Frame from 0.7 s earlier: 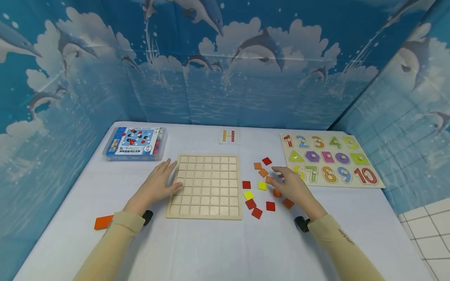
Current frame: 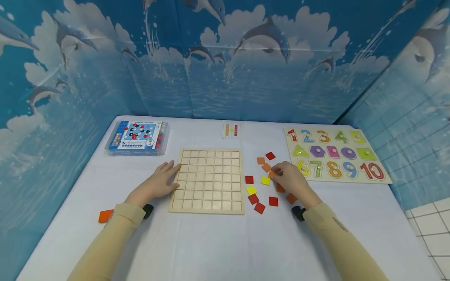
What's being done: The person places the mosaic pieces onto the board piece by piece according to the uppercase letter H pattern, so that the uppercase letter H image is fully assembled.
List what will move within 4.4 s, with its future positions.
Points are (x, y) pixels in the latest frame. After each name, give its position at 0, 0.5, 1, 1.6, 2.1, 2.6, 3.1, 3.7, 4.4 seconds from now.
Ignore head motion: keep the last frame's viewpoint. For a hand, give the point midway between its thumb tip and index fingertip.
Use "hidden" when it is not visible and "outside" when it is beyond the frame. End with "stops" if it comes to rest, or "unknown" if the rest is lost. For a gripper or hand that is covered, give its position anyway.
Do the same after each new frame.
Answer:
orange square tile: (272, 175) (273, 175) (261, 162) (199, 158) (193, 160) stops
right hand: (278, 175) (278, 176) (269, 164) (206, 157) (200, 158) (208, 158) (278, 173) (299, 191) (299, 198)

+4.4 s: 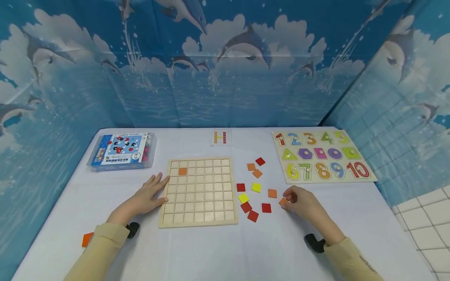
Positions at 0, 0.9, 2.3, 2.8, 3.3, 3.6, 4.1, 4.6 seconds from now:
orange square tile: (284, 203) (272, 195) (181, 178) stops
right hand: (291, 202) (276, 196) (189, 176) (190, 177) (227, 174) (259, 174) (277, 182) (275, 188)

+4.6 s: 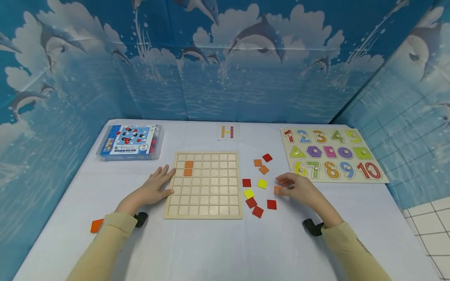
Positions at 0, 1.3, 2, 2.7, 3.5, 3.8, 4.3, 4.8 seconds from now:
orange square tile: (278, 190) (279, 189) (238, 176) (188, 178) stops
right hand: (282, 185) (283, 191) (245, 177) (196, 178) (196, 179) (216, 171) (263, 159) (271, 164)

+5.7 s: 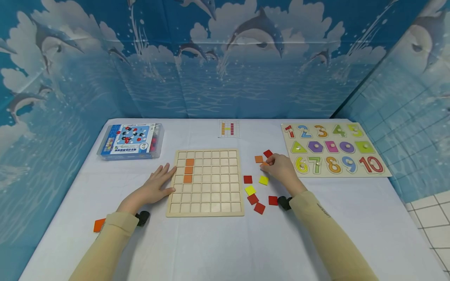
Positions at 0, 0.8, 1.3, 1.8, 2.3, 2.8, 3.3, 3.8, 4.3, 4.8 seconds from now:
orange square tile: (264, 166) (262, 167) (215, 175) (191, 185) (188, 187) stops
right hand: (271, 166) (269, 166) (224, 174) (199, 183) (196, 186) (196, 186) (208, 179) (253, 155) (263, 152) (263, 158)

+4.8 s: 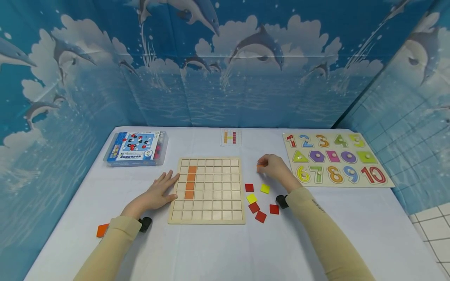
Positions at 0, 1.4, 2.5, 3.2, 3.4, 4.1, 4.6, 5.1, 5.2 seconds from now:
orange square tile: (259, 168) (250, 170) (188, 201) stops
right hand: (265, 166) (259, 171) (196, 200) (195, 202) (196, 203) (229, 189) (267, 181) (270, 185) (270, 185)

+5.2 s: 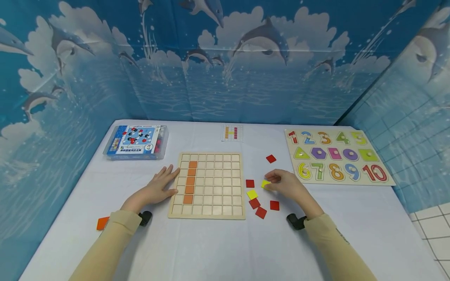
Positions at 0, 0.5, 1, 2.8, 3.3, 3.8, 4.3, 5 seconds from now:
yellow square tile: (265, 184) (266, 184) (267, 184) (201, 179) stops
right hand: (271, 182) (271, 185) (273, 186) (209, 177) (208, 179) (212, 178) (245, 177) (262, 186)

